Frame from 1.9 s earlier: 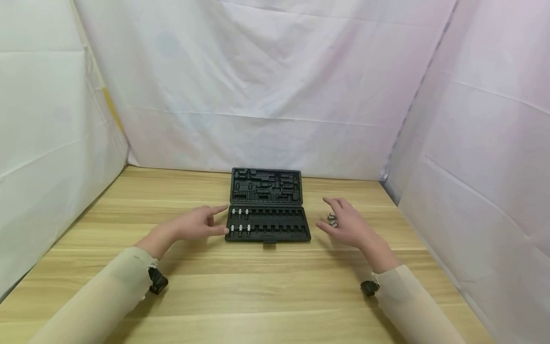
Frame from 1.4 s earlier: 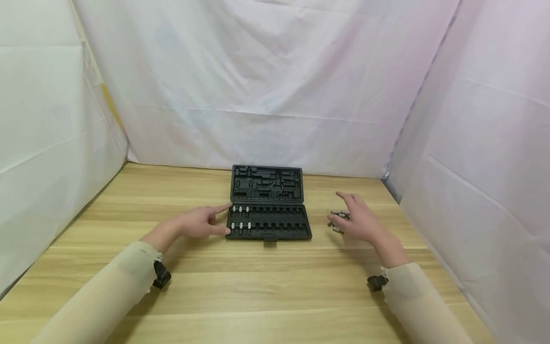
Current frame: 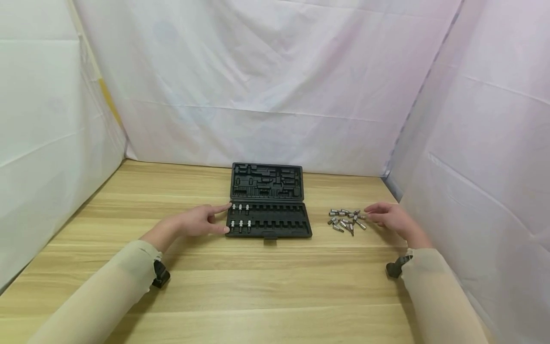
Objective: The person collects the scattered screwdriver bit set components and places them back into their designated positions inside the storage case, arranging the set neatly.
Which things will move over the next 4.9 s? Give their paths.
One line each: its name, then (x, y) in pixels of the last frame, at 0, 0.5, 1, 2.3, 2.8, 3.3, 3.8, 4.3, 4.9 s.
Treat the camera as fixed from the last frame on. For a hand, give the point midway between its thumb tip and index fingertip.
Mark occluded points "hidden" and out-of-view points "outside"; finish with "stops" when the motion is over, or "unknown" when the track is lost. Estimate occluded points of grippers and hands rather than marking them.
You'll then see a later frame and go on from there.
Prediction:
silver screwdriver bit socket: (362, 217) (361, 216) (361, 216) (352, 196) (325, 192) (305, 190) (288, 193) (274, 194) (259, 201)
right hand: (369, 215) (366, 217) (365, 218) (355, 198) (327, 189) (306, 188) (289, 191) (274, 194) (258, 202)

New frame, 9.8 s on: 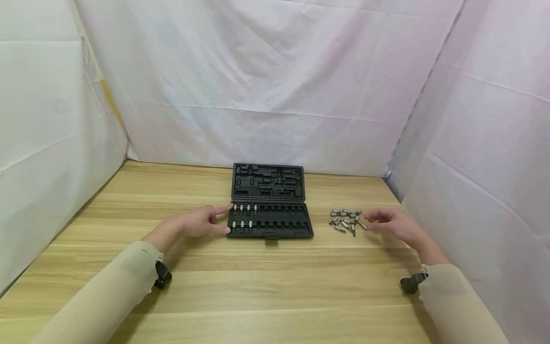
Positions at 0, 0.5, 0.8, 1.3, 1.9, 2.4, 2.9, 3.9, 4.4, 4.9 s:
silver screwdriver bit socket: (363, 226) (363, 226) (363, 226) (365, 228) (362, 219) (331, 213) (306, 203) (280, 197) (273, 198) (265, 202)
right hand: (368, 223) (365, 228) (365, 228) (371, 232) (366, 221) (335, 215) (308, 204) (281, 196) (272, 199) (265, 204)

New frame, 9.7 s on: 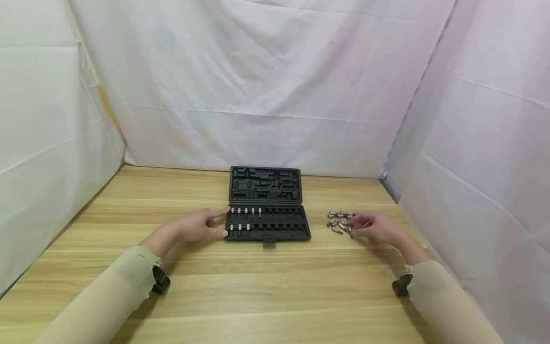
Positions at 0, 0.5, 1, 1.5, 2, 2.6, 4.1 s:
silver screwdriver bit socket: (351, 231) (352, 230) (354, 225) (328, 213) (308, 207) (288, 201) (268, 204)
right hand: (352, 231) (354, 234) (355, 230) (332, 217) (309, 207) (288, 202) (267, 205)

